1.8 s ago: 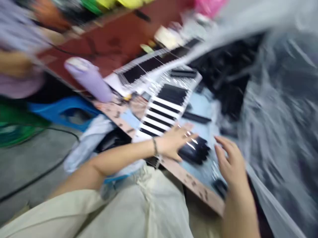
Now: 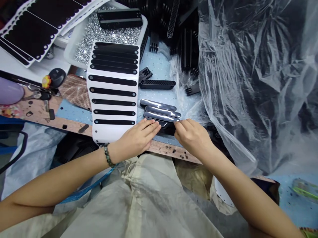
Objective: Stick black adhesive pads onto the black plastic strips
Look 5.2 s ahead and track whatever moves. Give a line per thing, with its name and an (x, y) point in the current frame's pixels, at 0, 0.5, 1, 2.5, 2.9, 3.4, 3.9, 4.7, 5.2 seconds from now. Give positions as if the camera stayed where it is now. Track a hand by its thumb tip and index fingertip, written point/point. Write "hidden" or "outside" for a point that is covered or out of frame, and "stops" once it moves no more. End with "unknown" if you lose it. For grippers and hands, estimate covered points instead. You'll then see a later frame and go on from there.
white backing sheet of black pads: (114, 99) (114, 99) (114, 99) (114, 99) (121, 103) (130, 100) (134, 102) (130, 99) (130, 103)
bunch of black plastic strips: (161, 117) (161, 117) (161, 118) (180, 118) (157, 115) (159, 121) (159, 121) (159, 121) hidden
black adhesive pad: (114, 122) (114, 122) (114, 122) (114, 122) (114, 122) (115, 122) (118, 119) (112, 107) (156, 126)
left hand: (151, 138)/(162, 128) (152, 136)/(161, 124) (151, 131)/(162, 124) (176, 137)/(178, 94) (121, 130)/(115, 106) (96, 124)/(88, 110) (100, 122)/(96, 107) (105, 116)/(94, 90) (125, 127)/(130, 115)
right hand: (180, 128)/(176, 130) (175, 125)/(175, 127) (175, 126)/(176, 127) (182, 134)/(197, 105) (154, 131)/(159, 92) (113, 131)/(103, 121) (113, 122)/(107, 116) (117, 110)/(111, 108) (160, 129)/(158, 124)

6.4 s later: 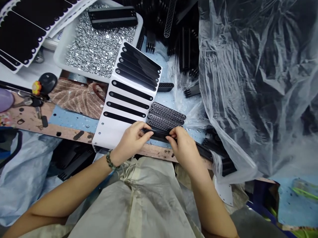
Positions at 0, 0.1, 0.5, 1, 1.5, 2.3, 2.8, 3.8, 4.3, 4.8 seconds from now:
white backing sheet of black pads: (127, 106) (127, 106) (129, 114) (124, 110) (122, 106) (122, 106) (122, 106) (122, 106) (125, 110) (122, 104)
black plastic strip: (163, 126) (163, 126) (163, 126) (163, 126) (162, 127) (161, 126) (161, 127) (163, 128) (156, 124) (159, 124)
black adhesive pad: (123, 119) (123, 119) (123, 119) (138, 115) (159, 125) (159, 126) (159, 126) (163, 128) (156, 124) (159, 124)
black adhesive pad: (126, 110) (126, 110) (126, 110) (126, 110) (126, 110) (126, 110) (126, 110) (126, 110) (126, 110) (157, 93)
left hand: (153, 133)/(152, 131) (149, 134)/(150, 129) (109, 131)/(98, 115) (103, 123)/(110, 120) (142, 125)/(149, 118) (145, 122)/(152, 119) (150, 123)/(152, 120) (152, 124)/(153, 123) (109, 109)/(102, 96) (105, 101)/(111, 98)
right hand: (169, 136)/(170, 137) (169, 135)/(174, 134) (139, 142)/(134, 137) (137, 112)/(128, 107) (159, 129)/(155, 124) (157, 127)/(153, 123) (156, 127)/(153, 124) (170, 127)/(175, 129) (151, 123)/(149, 119) (158, 85)/(149, 78)

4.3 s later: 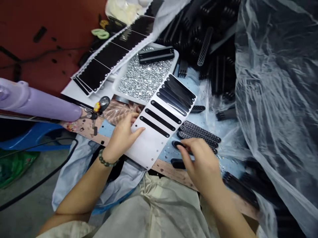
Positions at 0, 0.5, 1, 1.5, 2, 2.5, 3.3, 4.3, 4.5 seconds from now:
white backing sheet of black pads: (155, 129) (156, 125) (164, 121) stops
black adhesive pad: (155, 127) (188, 116) (187, 138) (187, 138) (188, 140) (191, 141) (194, 141) stops
left hand: (143, 128)/(139, 116) (143, 122)/(147, 119) (178, 136)/(181, 131) (185, 135)/(186, 134) (185, 137)/(185, 136) (179, 136)/(187, 134) (183, 138)/(186, 134) (180, 138)/(186, 133) (184, 136)/(186, 134)
right hand: (182, 147)/(180, 143) (197, 117)/(188, 109) (194, 142)/(188, 136) (189, 140)/(184, 135) (189, 145)/(191, 140) (199, 146)/(196, 141) (200, 144)/(194, 138) stops

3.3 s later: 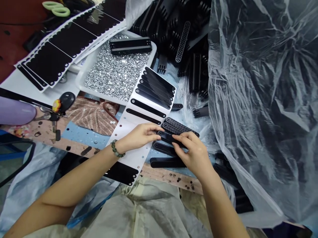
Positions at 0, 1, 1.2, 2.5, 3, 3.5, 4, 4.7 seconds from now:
white backing sheet of black pads: (141, 122) (141, 122) (141, 122) (141, 122) (137, 126) (135, 127) (137, 124) (140, 117)
black adhesive pad: (144, 116) (144, 116) (144, 116) (144, 116) (143, 115) (143, 115) (176, 105) (170, 125)
left hand: (162, 138)/(165, 132) (158, 137)/(165, 131) (163, 135)/(165, 133) (164, 135)/(166, 132) (131, 114)/(130, 109) (136, 116)/(136, 121) (131, 105)/(133, 105) (160, 123)/(168, 117)
right hand: (177, 143)/(172, 137) (178, 141)/(172, 135) (177, 141)/(172, 135) (184, 142)/(190, 142) (153, 128)/(150, 121) (145, 115)/(138, 108) (185, 105)/(173, 92) (172, 128)/(169, 125)

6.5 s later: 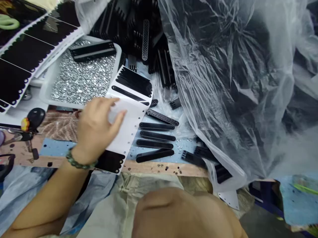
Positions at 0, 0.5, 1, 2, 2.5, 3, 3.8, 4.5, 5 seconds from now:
white backing sheet of black pads: (122, 119) (115, 119) (108, 135) (90, 102) stops
black plastic strip: (162, 118) (162, 118) (162, 118) (156, 116) (156, 117) (155, 116) (157, 122) (158, 122) (162, 122)
black adhesive pad: (130, 95) (130, 95) (122, 102) (153, 115) (154, 116) (154, 116) (157, 122) (158, 122) (162, 122)
left hand: (127, 114)/(122, 101) (113, 100)/(107, 93) (114, 111)/(119, 115) (148, 116)/(155, 110) (146, 118)/(155, 112) (151, 117)/(154, 113) (149, 118)/(150, 118) (148, 119)/(148, 118) (157, 132)/(160, 122)

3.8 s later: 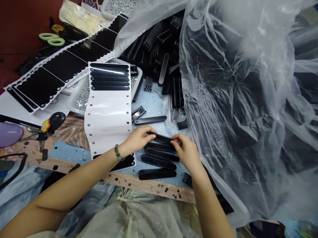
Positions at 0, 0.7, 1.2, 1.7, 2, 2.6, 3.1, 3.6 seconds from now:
left hand: (156, 135)/(158, 135) (155, 136)/(155, 134) (163, 150)/(166, 140) (163, 153)/(168, 142) (162, 153)/(169, 143) (164, 160)/(170, 145) (160, 174)/(166, 160) (152, 181)/(161, 168)
right hand: (174, 141)/(173, 140) (180, 141)/(179, 139) (182, 145)/(179, 142) (180, 144)/(181, 143) (182, 141)/(183, 144) (189, 144)/(185, 145) (184, 158)/(181, 157) (176, 181)/(177, 173)

